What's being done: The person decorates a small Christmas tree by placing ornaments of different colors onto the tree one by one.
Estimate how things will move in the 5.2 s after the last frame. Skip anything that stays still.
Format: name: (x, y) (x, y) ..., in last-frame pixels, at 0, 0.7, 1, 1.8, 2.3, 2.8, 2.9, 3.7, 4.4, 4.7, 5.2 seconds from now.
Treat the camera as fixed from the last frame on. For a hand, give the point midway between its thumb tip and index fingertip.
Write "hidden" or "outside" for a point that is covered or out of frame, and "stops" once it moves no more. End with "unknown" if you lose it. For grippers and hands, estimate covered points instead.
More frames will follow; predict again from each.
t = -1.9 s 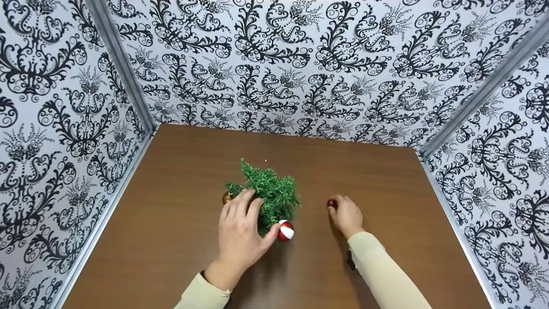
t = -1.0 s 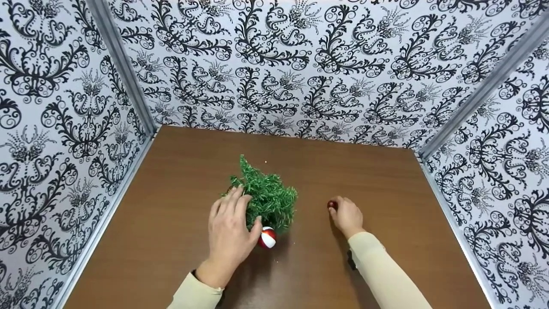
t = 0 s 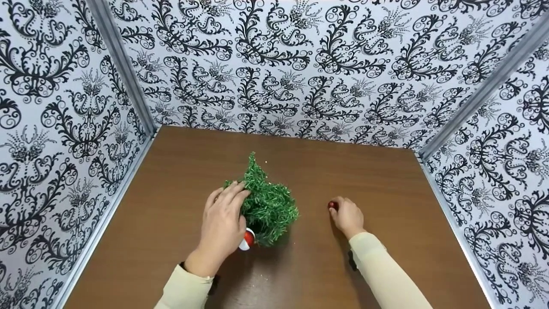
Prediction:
small dark red ball ornament: (332, 205) (332, 205) (332, 205) (332, 206) (332, 205) (327, 202) (325, 203) (304, 217) (288, 223) (285, 224) (282, 238)
left hand: (245, 204) (251, 203) (259, 208) (256, 205) (256, 205) (256, 204) (255, 204) (256, 204) (275, 228) (277, 233) (270, 234)
right hand: (333, 208) (332, 208) (332, 208) (333, 207) (333, 207) (327, 206) (324, 207) (304, 221) (289, 227) (287, 228) (284, 242)

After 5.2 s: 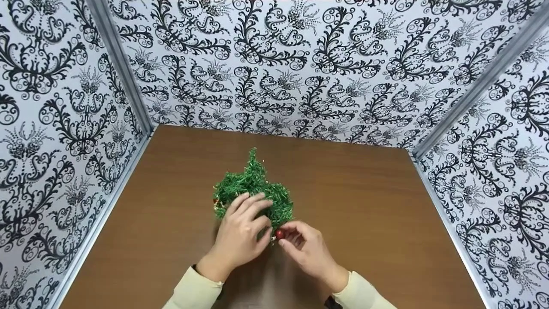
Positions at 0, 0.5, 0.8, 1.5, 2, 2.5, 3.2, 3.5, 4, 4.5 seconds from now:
right hand: (283, 237) (274, 237) (273, 237) (277, 235) (279, 229) stops

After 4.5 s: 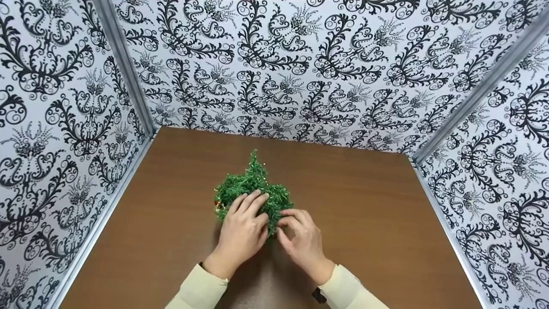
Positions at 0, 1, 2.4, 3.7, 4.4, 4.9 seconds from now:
left hand: (267, 225) (265, 226) (271, 221) (202, 215) stops
right hand: (280, 229) (279, 230) (291, 224) (338, 224) (337, 226) unknown

